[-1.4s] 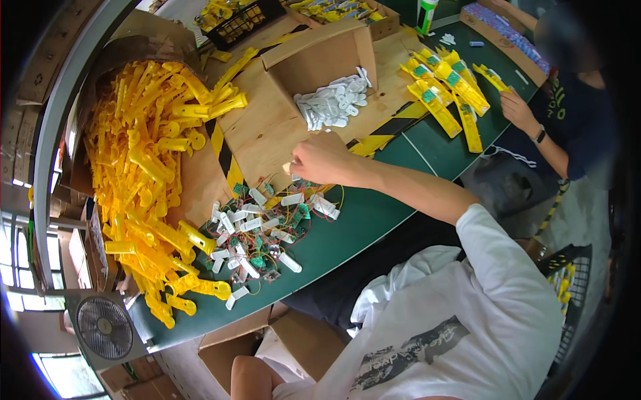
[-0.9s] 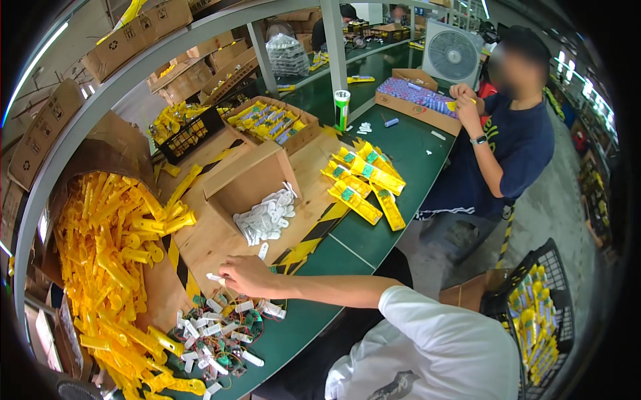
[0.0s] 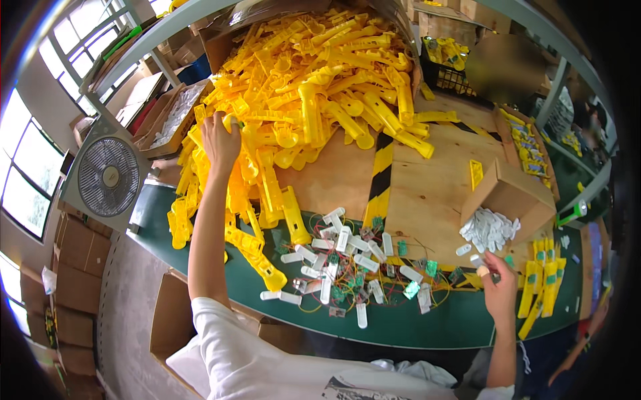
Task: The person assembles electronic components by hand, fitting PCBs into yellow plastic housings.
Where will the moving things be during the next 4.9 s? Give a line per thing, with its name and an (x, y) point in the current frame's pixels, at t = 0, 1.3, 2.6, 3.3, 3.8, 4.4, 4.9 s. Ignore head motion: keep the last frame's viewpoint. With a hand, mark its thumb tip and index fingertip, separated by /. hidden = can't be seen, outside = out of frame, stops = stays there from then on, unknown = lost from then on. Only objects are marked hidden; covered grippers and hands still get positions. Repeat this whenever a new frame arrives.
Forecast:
heap of yellow plastic housings: (295, 100) (284, 112) (316, 121) (300, 135) (295, 137) (294, 125) (288, 129)
left hand: (235, 119)/(224, 114) (239, 109)/(230, 111) (313, 98)/(307, 89) (181, 253)/(182, 248) (229, 303)/(233, 298) (229, 294)/(235, 293) (234, 302)/(240, 301)
right hand: (486, 267)/(489, 255) (337, 99)/(329, 75) (359, 39)/(361, 25) (357, 52)/(362, 42) (337, 22)/(341, 12) (342, 26)/(353, 24) (325, 37)/(332, 36)

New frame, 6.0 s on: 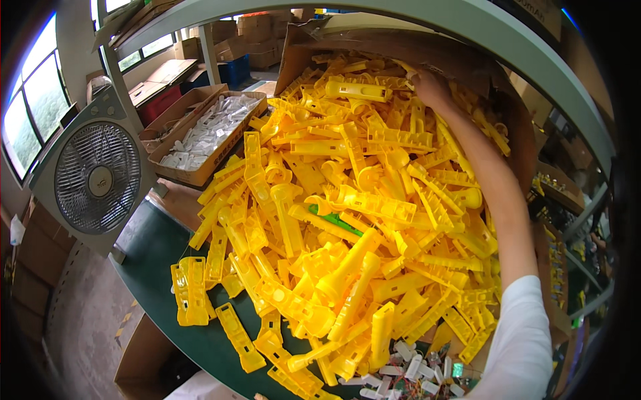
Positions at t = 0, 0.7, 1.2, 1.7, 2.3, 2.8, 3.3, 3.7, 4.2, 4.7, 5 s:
heap of yellow plastic housings: (366, 205) (360, 209) (351, 202) (370, 230) (437, 256) stops
yellow plastic housing: (292, 368) (292, 368) (292, 368) (292, 368) (301, 368) (297, 395) outside outside outside outside outside
green circuit board wired to white LED piece: hidden hidden hidden hidden (515, 380) (515, 380) (515, 380) (515, 380) (515, 380) (515, 380) (504, 396)
left hand: (260, 396)/(257, 387) (260, 395)/(259, 388) (262, 395)/(261, 386) (264, 390)/(245, 386) (323, 379)/(298, 359) outside/(291, 390) outside outside outside outside outside
right hand: (410, 74)/(415, 69) (427, 88)/(435, 90) (453, 143)/(457, 132) (455, 290)/(466, 254) outside outside outside outside outside (506, 384)/(513, 376) outside

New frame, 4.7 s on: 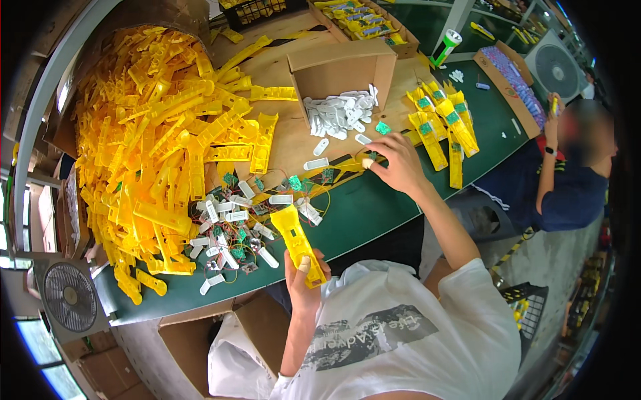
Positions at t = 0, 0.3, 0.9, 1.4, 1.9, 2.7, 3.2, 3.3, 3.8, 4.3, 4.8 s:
yellow plastic housing: (297, 245) (310, 236) (314, 235) (296, 250) (266, 241) (269, 249) (288, 262) (286, 259) (299, 261) (330, 251) (334, 249)
green circuit board wired to white LED piece: (322, 169) (322, 169) (352, 184) (422, 137) (314, 247) (328, 245) (340, 247) (346, 251) (350, 241) (359, 265) (355, 282)
green circuit board wired to white LED piece: (367, 145) (383, 171) (386, 176) stops
left hand: (306, 258)/(305, 247) (317, 249)/(316, 240) (328, 254)/(320, 233) (315, 253)/(315, 239) (283, 237)/(273, 225) (284, 242)/(274, 233) (308, 249)/(296, 243) (303, 253)/(293, 246) (327, 249)/(323, 241) (341, 257)/(315, 244) (341, 268)/(327, 261)
right hand: (373, 156)/(374, 144) (385, 194)/(393, 192) (365, 190)/(371, 180) (439, 147)/(430, 142) (338, 250)/(334, 233) (339, 247)/(359, 243) (337, 249)/(354, 248) (331, 255)/(343, 249) (347, 245)/(341, 232) (352, 250)/(346, 239) (350, 266)/(347, 254)

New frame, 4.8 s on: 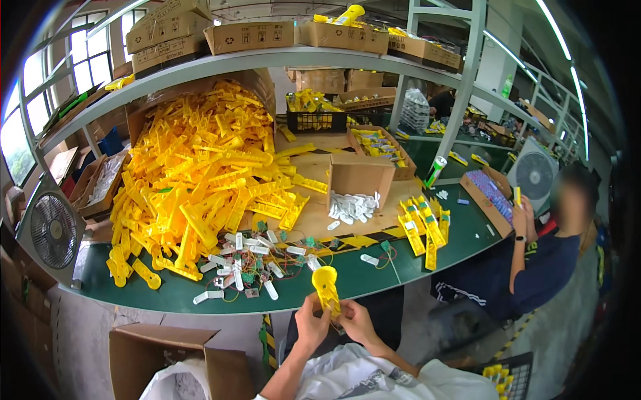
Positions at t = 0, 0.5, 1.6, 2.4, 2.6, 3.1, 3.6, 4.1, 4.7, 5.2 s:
yellow plastic housing: (327, 292) (263, 273) (306, 295) (315, 296) (319, 294) (320, 300) stops
green circuit board wired to white LED piece: (340, 318) (338, 308) (331, 302) (326, 300) (323, 300) (319, 304) (321, 301) (322, 300) (316, 297) (319, 294)
left hand: (331, 304)/(321, 295) (277, 278)/(260, 272) (321, 307)/(320, 303) (324, 302)/(311, 288) (328, 304)/(308, 279) (330, 309)/(313, 288) (329, 310)/(316, 292) (323, 303)/(319, 296) (312, 297)/(316, 299) (314, 294)/(319, 291)
right hand: (336, 315)/(335, 306) (341, 321)/(333, 301) (340, 299)/(329, 301) (334, 303)/(332, 299) (332, 302)/(329, 298) (329, 305)/(326, 300) (331, 303)/(328, 298) (330, 304)/(328, 299) (324, 299)/(315, 297) (327, 296)/(319, 294)

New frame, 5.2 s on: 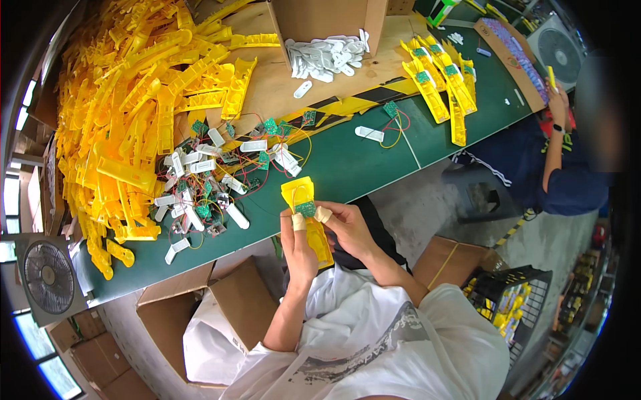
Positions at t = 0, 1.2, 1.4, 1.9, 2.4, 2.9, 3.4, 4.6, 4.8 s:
yellow plastic housing: (307, 220) (297, 224) (298, 224) (307, 210) (309, 207) (269, 217) (255, 222) (301, 224) (304, 208)
green circuit board wired to white LED piece: (306, 209) (295, 217) (296, 217) (309, 207) (312, 211) (257, 203) (244, 211) (299, 213) (304, 200)
small white oval plastic cover: (302, 89) (302, 89) (302, 89) (302, 89) (302, 89) (305, 84) (311, 178) (310, 211) (316, 200)
left hand: (297, 214)/(305, 203) (294, 220)/(268, 193) (300, 224)/(281, 194) (308, 215)/(307, 196) (314, 215)/(310, 203) (261, 199)/(261, 189) (262, 206)/(253, 193) (297, 213)/(297, 204) (303, 206)/(301, 192)
right hand: (318, 211)/(305, 206) (322, 212)/(315, 199) (314, 219)/(304, 209) (324, 210)/(319, 199) (327, 209)/(325, 205) (310, 87)/(307, 80) (310, 175)/(311, 168) (309, 223)/(307, 201) (317, 216)/(311, 194)

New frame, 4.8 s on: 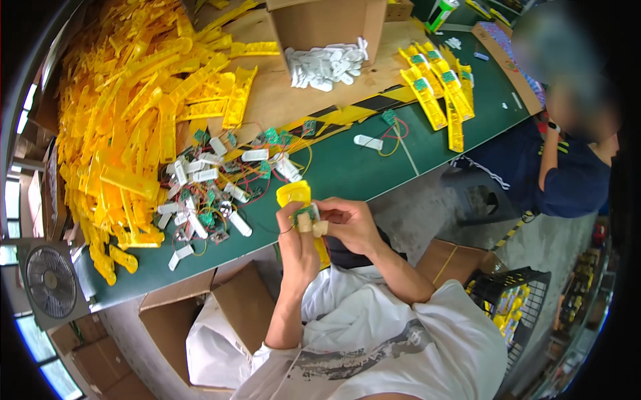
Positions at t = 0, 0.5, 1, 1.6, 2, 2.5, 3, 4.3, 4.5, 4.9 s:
yellow plastic housing: (303, 220) (302, 213) (368, 188) (428, 74) (436, 81) stops
yellow plastic housing: (239, 97) (239, 97) (239, 97) (239, 97) (246, 95) (220, 110) (219, 187) (250, 225) (261, 222) (267, 223)
green circuit board wired to white LED piece: (303, 213) (304, 210) (369, 187) (427, 70) stops
green circuit board wired to white LED piece: (379, 134) (379, 134) (379, 134) (379, 134) (379, 134) (377, 143) (410, 170) (316, 223) (315, 221) (319, 212)
left hand: (303, 218)/(301, 205) (309, 215)/(309, 204) (351, 204)/(340, 169) (245, 124)/(236, 120) (251, 118)/(231, 101) (224, 134)/(229, 121) (266, 191)/(234, 169) (273, 216)/(269, 205) (284, 217)/(284, 207) (291, 215)/(278, 204)
right hand: (316, 228)/(310, 207) (326, 226)/(318, 200) (372, 204)/(368, 165) (422, 91)/(435, 67) (361, 163)/(364, 140) (378, 154)/(383, 146) (421, 159)/(415, 143) (313, 223)/(300, 198) (306, 221)/(299, 198) (311, 212)/(305, 199)

